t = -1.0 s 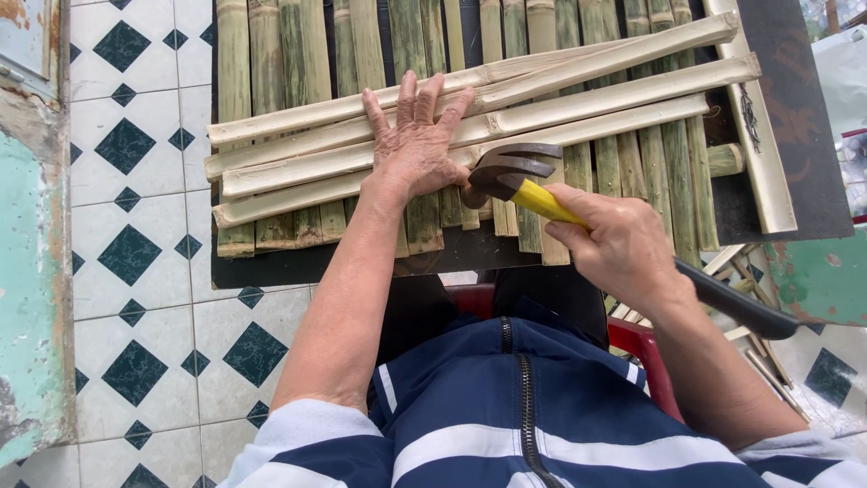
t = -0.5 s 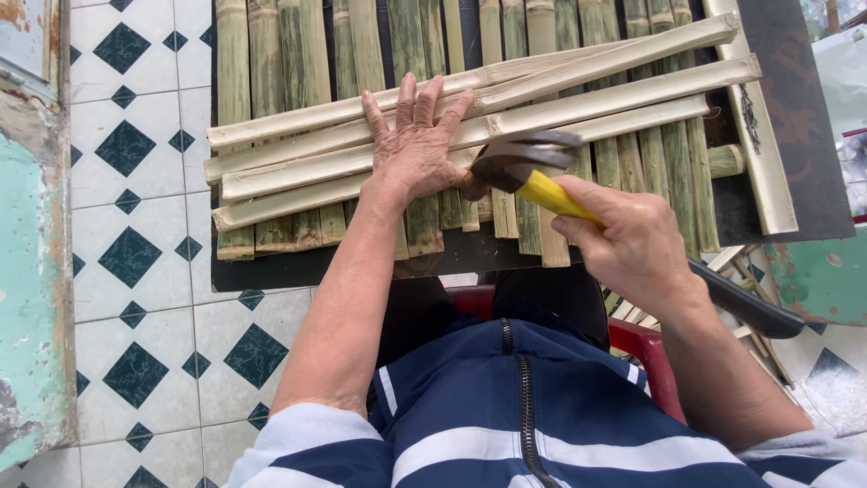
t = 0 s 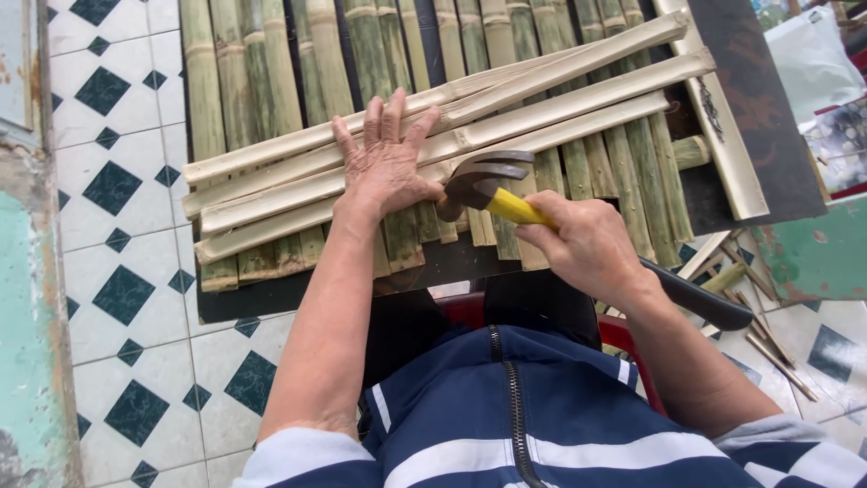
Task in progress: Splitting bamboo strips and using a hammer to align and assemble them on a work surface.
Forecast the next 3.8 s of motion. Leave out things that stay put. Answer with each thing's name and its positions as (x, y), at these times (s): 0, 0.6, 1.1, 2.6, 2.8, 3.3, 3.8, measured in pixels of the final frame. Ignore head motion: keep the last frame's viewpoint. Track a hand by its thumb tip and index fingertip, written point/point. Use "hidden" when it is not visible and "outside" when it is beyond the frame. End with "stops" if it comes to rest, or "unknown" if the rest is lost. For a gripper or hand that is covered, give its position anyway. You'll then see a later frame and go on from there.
claw hammer with yellow and black handle: (542, 217) (578, 195) (582, 194) (581, 189) (581, 189) (578, 186) (574, 193)
pale split bamboo strip: (420, 104) (420, 104) (425, 96) (438, 75) stops
left hand: (446, 199)/(433, 113) (456, 155)/(435, 105) (421, 116)/(416, 97) (462, 130)/(455, 109) (466, 133)/(458, 91) (465, 183)/(448, 106) (465, 164)/(423, 78)
right hand: (518, 230)/(519, 214) (567, 208)/(565, 196) (566, 190)/(568, 192) (565, 190)/(567, 192) (563, 192)/(566, 193) (565, 190)/(567, 192) (563, 205)/(564, 204)

